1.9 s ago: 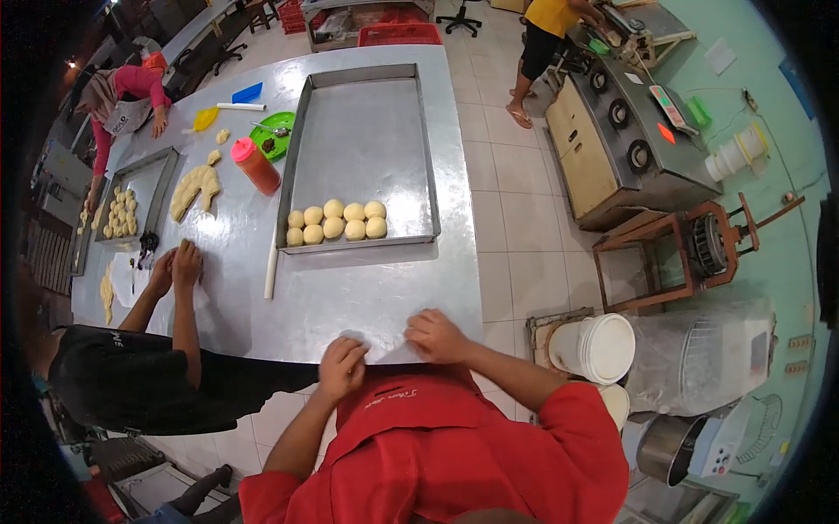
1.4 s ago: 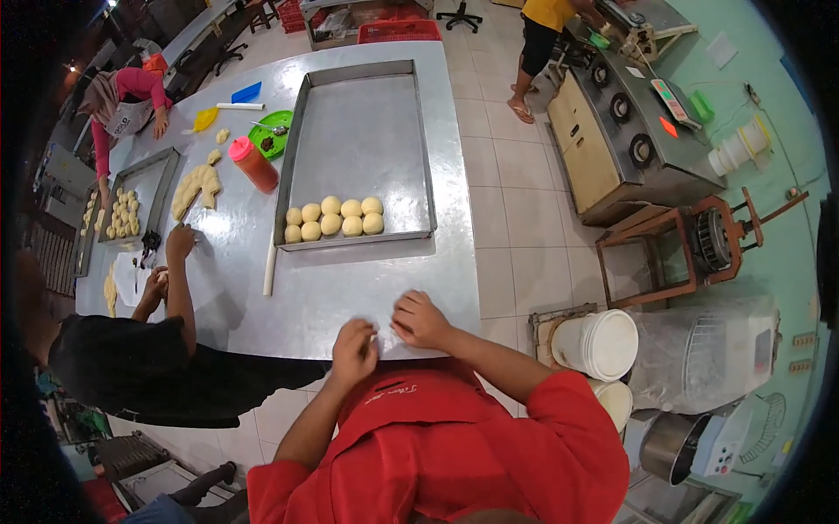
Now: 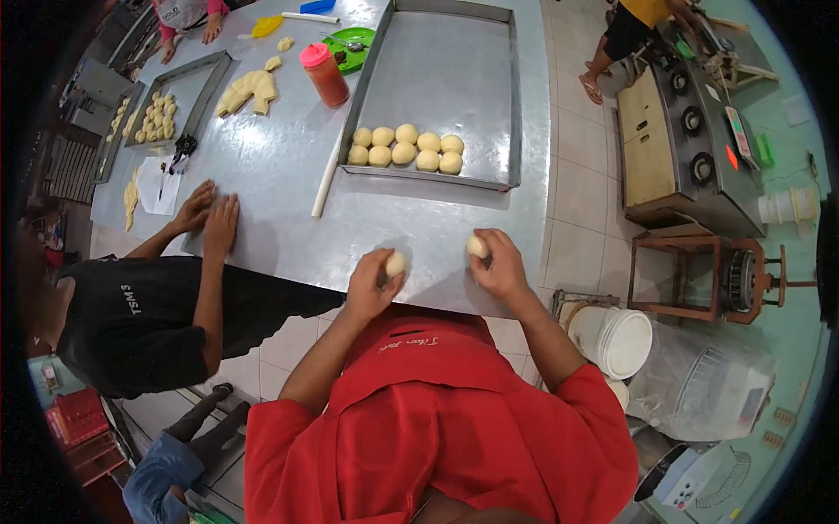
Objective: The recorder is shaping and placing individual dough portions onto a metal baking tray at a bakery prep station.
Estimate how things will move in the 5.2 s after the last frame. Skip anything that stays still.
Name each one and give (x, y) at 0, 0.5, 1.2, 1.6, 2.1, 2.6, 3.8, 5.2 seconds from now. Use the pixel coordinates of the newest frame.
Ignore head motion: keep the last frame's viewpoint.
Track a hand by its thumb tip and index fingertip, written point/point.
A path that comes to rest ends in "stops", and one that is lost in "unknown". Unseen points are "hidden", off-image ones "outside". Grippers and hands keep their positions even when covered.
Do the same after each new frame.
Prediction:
round dough ball: (395, 263) (427, 213) (473, 146) stops
round dough ball: (477, 246) (395, 250) (472, 166) stops
pale dough portion: (262, 101) (262, 101) (262, 101) (262, 101) (265, 96) (262, 90) (363, 274) (343, 291)
left hand: (401, 276)/(395, 254) (361, 268)/(340, 236) (346, 265)/(338, 243) (288, 146)/(283, 141) (279, 98)/(258, 88) (264, 93)/(257, 93) (358, 269)/(357, 263) (341, 294)/(339, 284)
right hand: (475, 257)/(474, 234) (410, 255)/(397, 239) (472, 182)/(495, 161) (419, 245)/(427, 219) (416, 249)/(427, 225) (413, 246)/(425, 222) (420, 264)/(415, 255) (417, 281)/(420, 271)

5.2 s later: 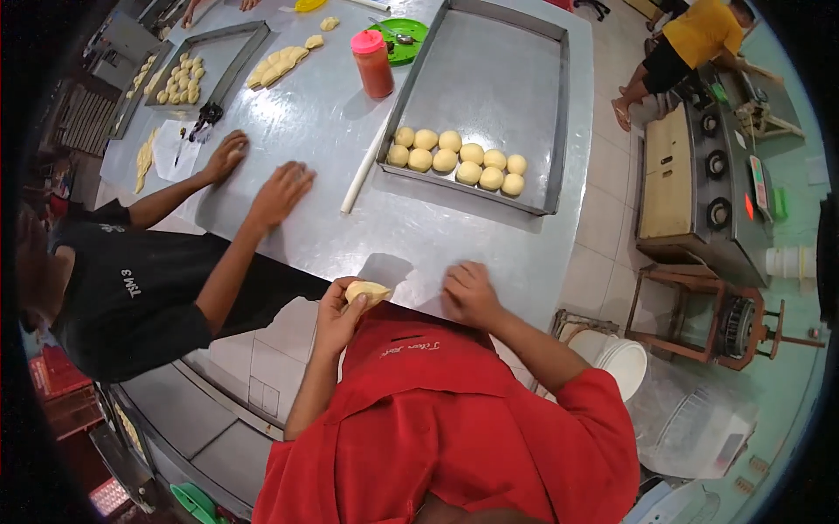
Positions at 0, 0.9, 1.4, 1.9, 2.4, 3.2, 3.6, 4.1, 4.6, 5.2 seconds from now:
pale dough portion: hidden hidden (444, 193) (421, 108) stops
pale dough portion: (367, 292) (359, 293) (340, 293) (336, 285) (403, 262) hidden hidden (375, 258) (403, 291) hidden
pale dough portion: hidden hidden hidden hidden (454, 261) hidden hidden (505, 267) (494, 287) (490, 286)
left hand: (362, 293)/(361, 282) (347, 286)/(353, 277) (332, 288)/(337, 279) (345, 285)/(332, 270) (398, 258)/(395, 246) (425, 257)/(420, 251) (399, 238)/(393, 234) (394, 258)/(384, 250) (417, 291)/(412, 281) (419, 291)/(418, 281)
right hand: (440, 289)/(444, 280) (429, 242)/(434, 237) (443, 207)/(447, 178) (401, 160)/(412, 138) (449, 277)/(450, 265) (443, 284)/(446, 273) (472, 259)/(479, 253) (491, 264)/(493, 259) (483, 285)/(489, 278) (481, 284)/(487, 280)

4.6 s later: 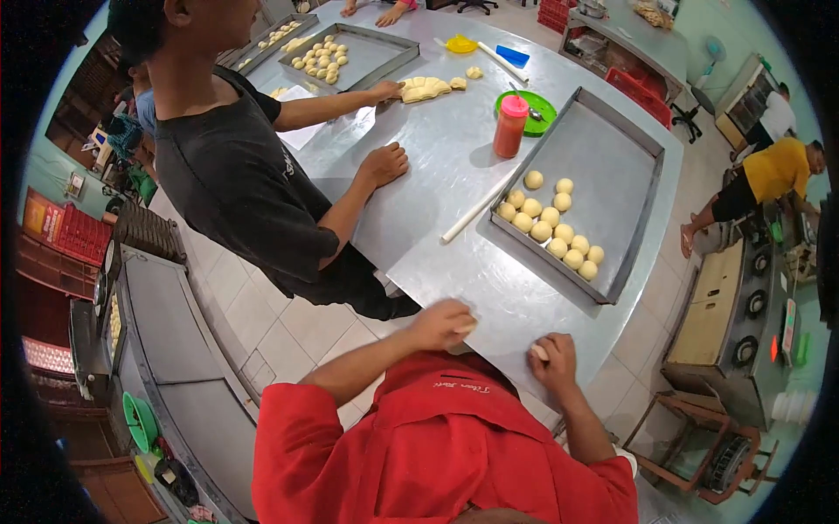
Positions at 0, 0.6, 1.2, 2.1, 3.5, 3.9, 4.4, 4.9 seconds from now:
pale dough portion: (468, 325) hidden hidden (479, 317) (468, 308) (471, 303) (475, 297) (479, 291)
pale dough portion: (540, 352) (537, 351) (530, 338) (538, 333) (555, 335) (543, 324) (528, 310) (511, 295)
left hand: (473, 333)/(473, 322) (475, 334)/(479, 325) (485, 331)/(494, 322) (482, 324)/(489, 313) (475, 313)/(477, 300) (498, 319)/(508, 306) (511, 301)/(521, 282) (479, 306)/(476, 266)
right hand: (531, 348)/(538, 343) (529, 346)/(536, 344) (524, 329)/(528, 328) (532, 328)/(535, 325) (546, 334)/(555, 329) (517, 326)/(522, 322) (517, 310)/(522, 303) (509, 306)/(512, 280)

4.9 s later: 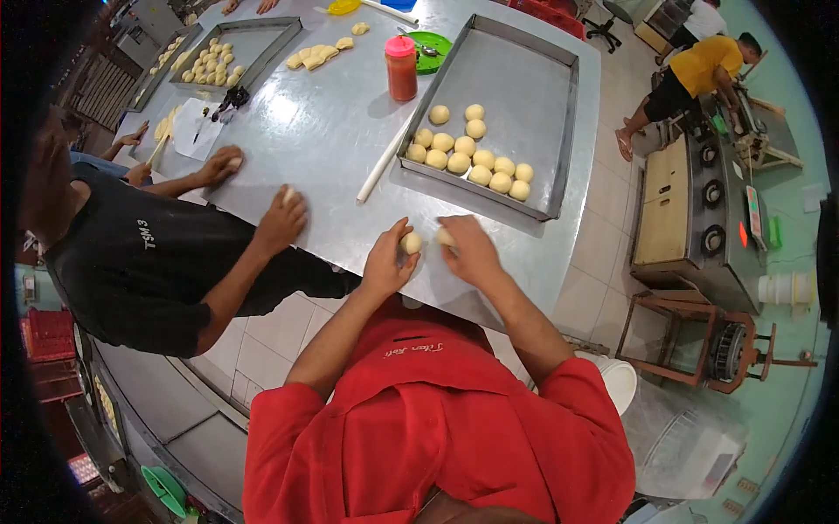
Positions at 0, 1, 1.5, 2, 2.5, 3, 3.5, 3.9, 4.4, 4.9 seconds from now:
pale dough portion: (410, 242) (549, 78) (498, 123) stops
pale dough portion: (444, 237) (541, 100) (495, 142) stops
pale dough portion: hidden hidden hidden hidden hidden hidden hidden (292, 67) (297, 98) (337, 148)
pale dough portion: hidden hidden hidden hidden hidden hidden hidden hidden (310, 70) (326, 124)
left hand: (416, 257)/(400, 219) (398, 264)/(382, 229) (401, 261)/(387, 230) (399, 262)/(390, 238) (380, 267)/(379, 252) (339, 124)/(339, 121) (295, 70)/(274, 71) (301, 62)/(284, 69) (291, 85)/(286, 97) (327, 140)/(332, 146)
right hand: (446, 249)/(441, 221) (518, 82)/(547, 72) (442, 255)/(447, 232) (441, 270)/(440, 253) (445, 271)/(445, 255) (419, 235)/(426, 208) (411, 241)/(421, 215) (407, 246)/(416, 220) (411, 233)/(421, 206) (424, 236)/(428, 213)

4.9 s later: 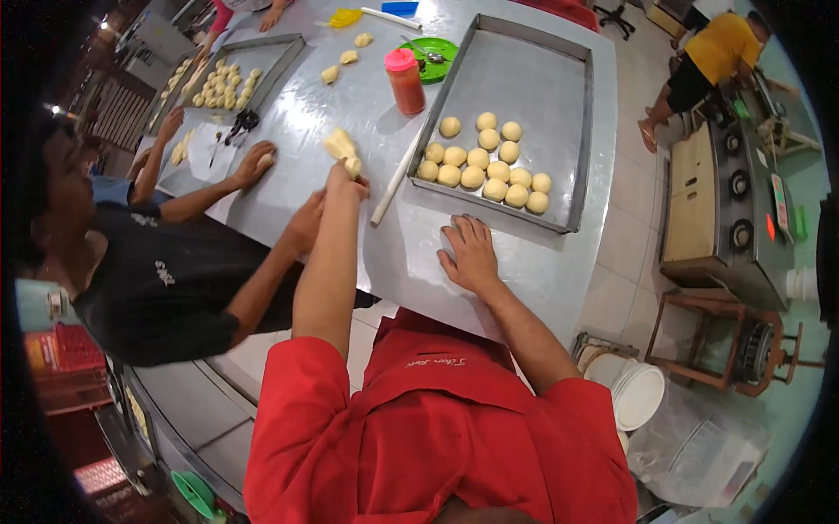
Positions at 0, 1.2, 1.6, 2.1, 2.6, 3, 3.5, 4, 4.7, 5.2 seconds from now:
pale dough portion: (351, 165) (384, 302) (432, 301) (398, 290) (402, 284) (406, 279) (410, 273) (416, 286) (430, 270) (440, 258)
pale dough portion: hidden hidden (480, 293) (542, 296) hidden hidden hidden (542, 292) (521, 276) (504, 263)
pale dough portion: (336, 144) (353, 185) stops
left hand: (340, 158)/(346, 163) (395, 309)/(387, 291) (432, 312)/(432, 301) (401, 296)/(401, 283) (464, 283)/(461, 281) (445, 255)/(441, 254) (422, 273)/(423, 269) (425, 288)/(425, 280) (469, 241)/(468, 233) (447, 273)/(436, 240)
right hand: (442, 253)/(446, 230) (384, 307)/(368, 287) (475, 295)/(469, 286) (539, 299)/(537, 288) (474, 299)/(480, 291) (495, 273)/(498, 267) (521, 278)/(523, 275) (532, 290)/(536, 285) (497, 258)/(501, 252) (506, 278)/(504, 252)

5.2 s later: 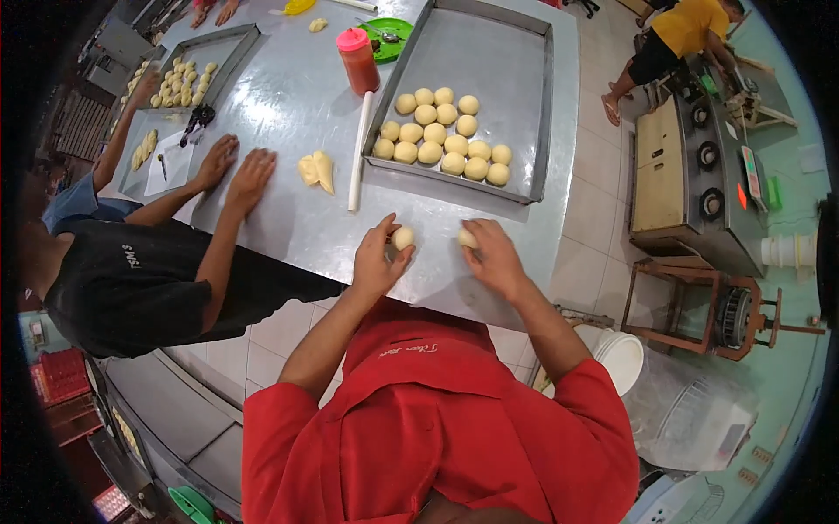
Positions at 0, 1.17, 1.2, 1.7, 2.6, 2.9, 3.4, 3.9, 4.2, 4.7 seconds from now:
pale dough portion: (401, 237) (492, 110) stops
pale dough portion: (467, 237) (490, 127) stops
pale dough portion: (308, 170) (308, 170) (308, 170) (315, 177) (371, 262) hidden hidden hidden hidden hidden
pale dough portion: (324, 170) (324, 170) (324, 170) (328, 174) (484, 288) hidden hidden hidden hidden hidden
left hand: (409, 252)/(395, 218) (319, 193)/(292, 169) (319, 190)/(293, 164) (315, 183)/(317, 175) (380, 265)/(386, 241) (430, 246)/(427, 241) (426, 234)/(423, 228) (423, 228)/(418, 214) (414, 286)/(421, 277) (440, 268)/(449, 252)
right hand: (470, 252)/(465, 225) (441, 217)/(449, 203) (431, 232)/(436, 219) (413, 270)/(414, 264) (480, 288)/(471, 270) (435, 266)/(439, 253) (445, 253)/(449, 248) (461, 239)/(466, 235) (475, 285)/(480, 278) (468, 278)/(469, 264)

